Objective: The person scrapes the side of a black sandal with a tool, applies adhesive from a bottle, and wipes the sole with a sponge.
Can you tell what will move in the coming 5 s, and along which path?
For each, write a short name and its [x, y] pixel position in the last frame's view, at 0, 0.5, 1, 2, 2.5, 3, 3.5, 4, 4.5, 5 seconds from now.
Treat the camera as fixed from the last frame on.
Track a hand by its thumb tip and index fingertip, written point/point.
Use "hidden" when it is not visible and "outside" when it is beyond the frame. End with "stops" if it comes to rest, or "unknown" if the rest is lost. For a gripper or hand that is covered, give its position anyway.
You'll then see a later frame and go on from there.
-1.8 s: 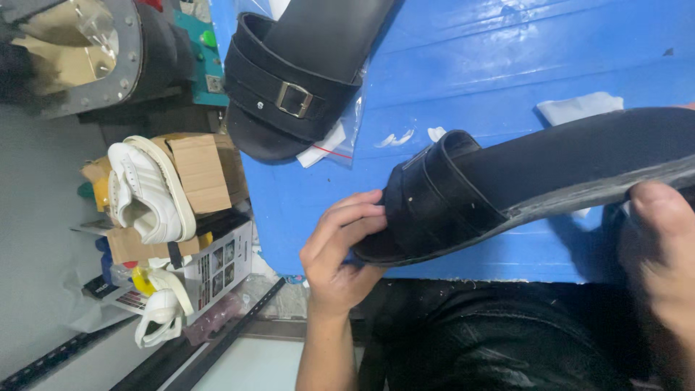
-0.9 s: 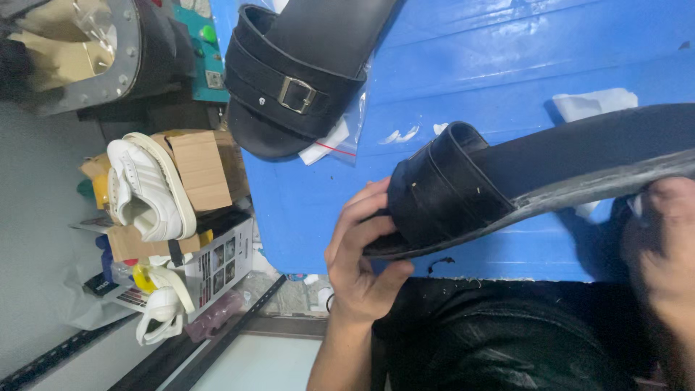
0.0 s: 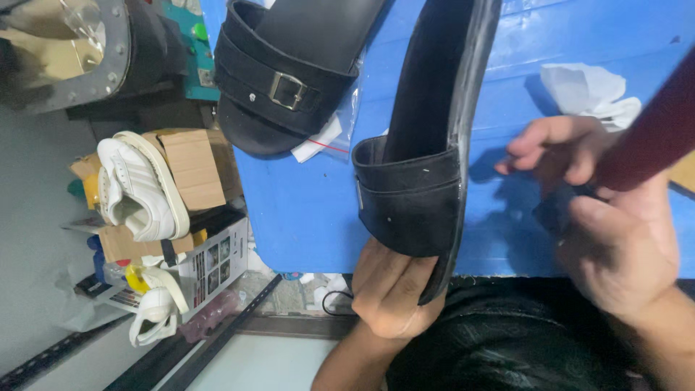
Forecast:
black buckled slide sandal: [429, 136] [437, 146] [451, 149] [453, 153] [452, 152] [451, 153] [507, 174] [506, 186] [450, 200] [485, 210]
red-handled scraper: [630, 163] [675, 270] [659, 306] [636, 346] [634, 342] [629, 352] [688, 272] [653, 170] [655, 130] [660, 105]
left hand: [446, 247]/[439, 239] [465, 262]/[460, 253] [468, 277]/[472, 256] [476, 282]/[480, 253] [479, 279]/[480, 253] [482, 280]/[481, 254] [454, 292]/[450, 284] [437, 311]/[442, 311] [402, 321]/[411, 318] [424, 338]/[439, 327]
right hand: [572, 200]/[574, 188] [591, 301]/[601, 241] [543, 308]/[575, 283] [563, 337]/[544, 317] [562, 336]/[546, 315] [558, 350]/[540, 321] [567, 268]/[611, 250] [587, 236]/[596, 177] [654, 226]/[658, 145] [503, 330]/[493, 258]

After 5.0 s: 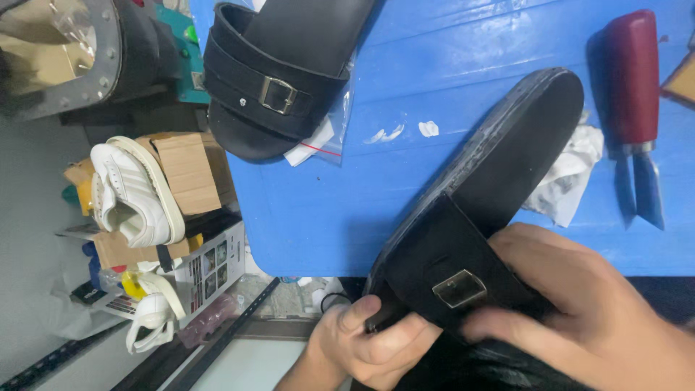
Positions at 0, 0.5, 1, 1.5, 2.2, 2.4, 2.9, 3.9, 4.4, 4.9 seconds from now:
black buckled slide sandal: [478, 206] [501, 204] [513, 212] [511, 207] [489, 221] [519, 264] [551, 240] [508, 253] [480, 216] [483, 213]
crumpled stained white tissue: [568, 174] [568, 174] [568, 174] [568, 174] [568, 174] [438, 158] [310, 266] [310, 266] hidden hidden
yellow-tan square sponge: [682, 81] [682, 81] [682, 81] [682, 81] [682, 81] [682, 81] [682, 81] [682, 81] outside outside
left hand: [421, 334]/[435, 322] [415, 290]/[414, 250] [436, 291]/[440, 276] [435, 302]/[444, 279] [408, 302]/[392, 284] [425, 334]/[397, 303] [443, 347]/[437, 287] [468, 267]/[452, 225] [446, 183]/[437, 133] [484, 236]/[428, 241]
right hand: [497, 323]/[486, 253] [496, 342]/[469, 295] [510, 329]/[473, 287] [513, 324]/[477, 273] [490, 297]/[489, 243] [535, 230]/[527, 171] [643, 170]/[575, 180] [533, 244]/[513, 196] [679, 145]/outside outside

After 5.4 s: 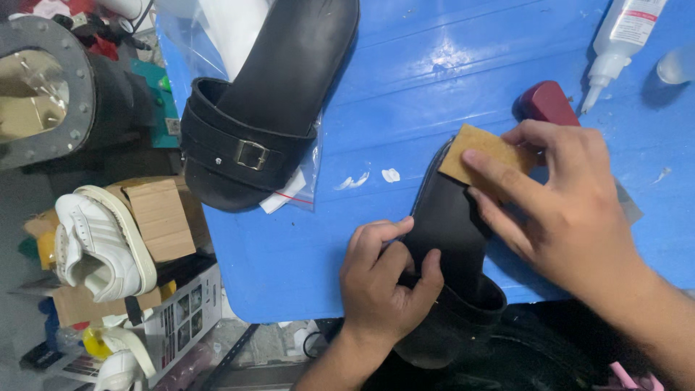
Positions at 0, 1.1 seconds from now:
black buckled slide sandal: [451, 250] [427, 212]
yellow-tan square sponge: [486, 162] [577, 236]
left hand: [433, 255]/[406, 273] [387, 201]/[371, 233]
right hand: [474, 207]/[460, 164] [562, 272]/[561, 236]

